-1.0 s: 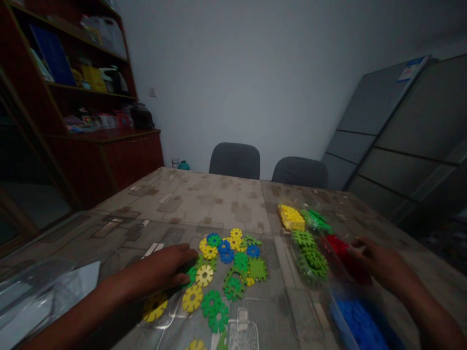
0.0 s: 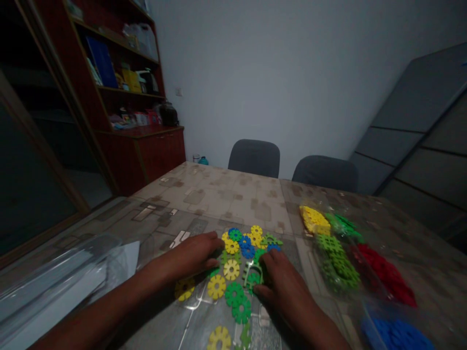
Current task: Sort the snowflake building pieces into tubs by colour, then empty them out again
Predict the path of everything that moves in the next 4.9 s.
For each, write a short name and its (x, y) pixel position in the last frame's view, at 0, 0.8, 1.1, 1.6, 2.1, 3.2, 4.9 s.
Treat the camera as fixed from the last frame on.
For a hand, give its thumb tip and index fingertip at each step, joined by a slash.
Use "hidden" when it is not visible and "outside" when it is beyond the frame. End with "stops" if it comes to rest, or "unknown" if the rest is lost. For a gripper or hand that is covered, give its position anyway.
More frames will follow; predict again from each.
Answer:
light green solid square piece: (276, 272) (275, 266) (274, 270) (274, 277) (294, 264) hidden hidden
light green square frame piece: (253, 277) (272, 277) (272, 280) (272, 283) (294, 272) hidden hidden
light green notched piece: (246, 335) (246, 335) (246, 335) (246, 335) (246, 345) hidden hidden
left hand: (214, 264)/(220, 257) (219, 272)/(235, 253) (222, 274)/(236, 253) unknown
right hand: (261, 288)/(259, 273) (276, 267)/(273, 259) (277, 273)/(279, 266) (282, 273)/(279, 270) (306, 265)/(296, 259) (347, 249)/(343, 245) unknown

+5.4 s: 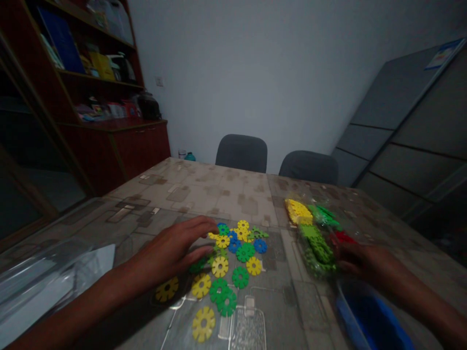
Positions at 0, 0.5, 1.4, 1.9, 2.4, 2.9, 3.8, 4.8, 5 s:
green snowflake disc: (220, 291) (220, 291) (220, 291) (220, 291) (227, 298) (239, 285) (229, 291) (232, 303) (234, 304)
left hand: (210, 245)/(221, 235) (209, 248)/(220, 236) (194, 246)/(202, 234) unknown
right hand: (341, 263)/(343, 267) (330, 256)/(330, 266) unknown

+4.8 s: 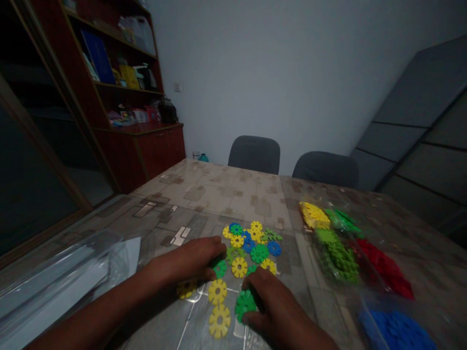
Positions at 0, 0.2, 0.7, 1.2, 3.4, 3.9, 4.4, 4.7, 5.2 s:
green snowflake disc: (247, 302) (249, 303) (255, 287) (255, 287) hidden hidden hidden hidden hidden
green snowflake disc: (245, 309) (246, 308) (255, 292) (255, 292) hidden hidden hidden hidden hidden
green snowflake disc: (220, 268) (220, 268) (220, 268) (220, 268) (220, 268) (220, 268) (212, 268) (220, 269) (281, 245)
yellow snowflake disc: (187, 289) (187, 289) (187, 289) (187, 289) (187, 289) (187, 289) (186, 286) (186, 285) (202, 277)
left hand: (213, 277)/(220, 265) (213, 277)/(220, 264) (212, 276)/(220, 264) (212, 278)/(221, 266) (208, 275)/(223, 263) (200, 264)/(210, 255) (182, 290)/(205, 259) (181, 291)/(200, 262) (197, 290)/(207, 269)
right hand: (253, 323)/(245, 295) (256, 317)/(248, 299) (258, 297)/(255, 276) (258, 303)/(253, 273) unknown

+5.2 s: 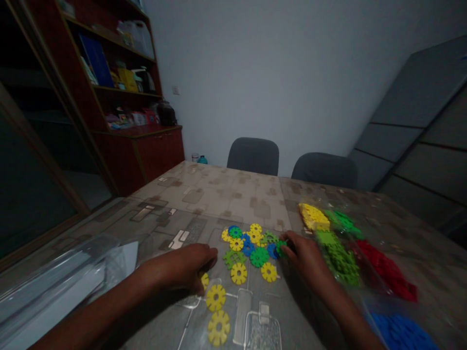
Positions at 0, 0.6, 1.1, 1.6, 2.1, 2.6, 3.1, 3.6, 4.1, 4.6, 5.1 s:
green snowflake disc: (281, 248) (263, 256) (267, 254) (266, 253) (262, 252) (286, 233) (371, 210) (367, 212) (359, 213) hidden hidden
green snowflake disc: (259, 257) (257, 261) (259, 253) (256, 251) (252, 253) (273, 231) (355, 205) (354, 210) (347, 213) hidden hidden
green snowflake disc: (235, 231) (235, 231) (235, 231) (235, 231) (236, 232) (236, 235) (236, 237) (236, 237) (235, 238) (234, 243) (234, 248)
yellow snowflake disc: (201, 282) (210, 283) stops
left hand: (196, 295)/(207, 273) (220, 271)/(234, 259) (218, 266)/(220, 266) (223, 258)/(234, 252) (231, 238)/(242, 230) (232, 241)/(239, 239) (234, 239)/(238, 244) stops
right hand: (284, 248)/(279, 248) (264, 265)/(264, 259) (265, 261)/(263, 252) (264, 261)/(266, 253) (262, 259)/(256, 253) (283, 237)/(280, 237) (361, 207)/(361, 211) (355, 212)/(358, 213) (350, 209)/(353, 206) (350, 206)/(344, 209) (275, 248)/(269, 242)

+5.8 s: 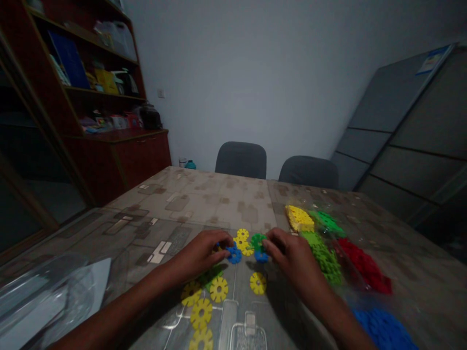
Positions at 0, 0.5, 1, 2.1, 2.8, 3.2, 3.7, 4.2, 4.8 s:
blue snowflake disc: (261, 256) (261, 256) (260, 254) (249, 267) (247, 270) (247, 272) (245, 269) (234, 255) (250, 253)
yellow snowflake disc: hidden hidden (220, 254) hidden (212, 262) hidden hidden hidden (219, 262)
left hand: (229, 253)/(233, 254) (225, 255)/(231, 256) (212, 270)/(226, 246) (213, 274)/(228, 259) (208, 273)/(219, 258) (214, 275)/(221, 261) (212, 270)/(218, 262) (208, 271)/(213, 262) (206, 266)/(207, 264)
right hand: (265, 242)/(266, 253) (341, 209)/(344, 213) (265, 284)/(258, 255) (255, 280)/(249, 276) (258, 277)/(256, 272) (249, 281)/(246, 272) (249, 271)/(243, 263) (233, 263)/(232, 251) (250, 256)/(247, 256)

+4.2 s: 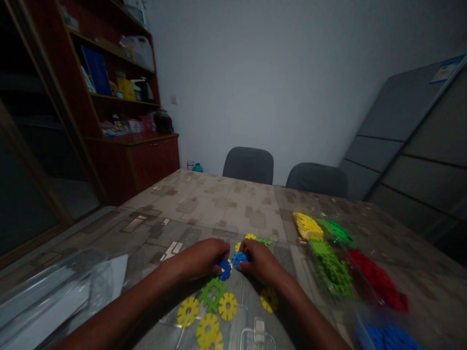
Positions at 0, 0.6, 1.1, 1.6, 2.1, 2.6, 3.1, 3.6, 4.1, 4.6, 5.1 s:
blue snowflake disc: (242, 260) (258, 259) (247, 262) (247, 261) (256, 261) (260, 261) (260, 260) (265, 277) (264, 287) (410, 302) hidden
pair of blue snowflake discs: (238, 260) (247, 261) (244, 263) (244, 263) (250, 267) (252, 267) (247, 266) (250, 285) (251, 300) (388, 305) hidden
blue snowflake disc: (223, 269) (223, 268) (224, 269) (224, 270) (224, 270) (228, 265) (228, 264) (237, 278) (248, 290) (374, 292) hidden
left hand: (218, 274)/(222, 265) (216, 269)/(217, 267) (218, 273)/(218, 267) (219, 272)/(219, 267) (218, 271)/(219, 268) (222, 265)/(223, 265) (222, 263)/(222, 262) (231, 277)/(230, 274) (243, 298)/(243, 289) (243, 276)/(242, 277) (215, 269)/(218, 263)
right hand: (241, 268)/(241, 255) (259, 262)/(256, 262) (245, 271)/(244, 258) (244, 272)/(245, 254) (251, 265)/(250, 262) (257, 266)/(255, 263) (253, 259)/(252, 257) (256, 278)/(254, 276) (257, 294)/(255, 294) (401, 301)/(391, 293) (415, 325)/(401, 312)

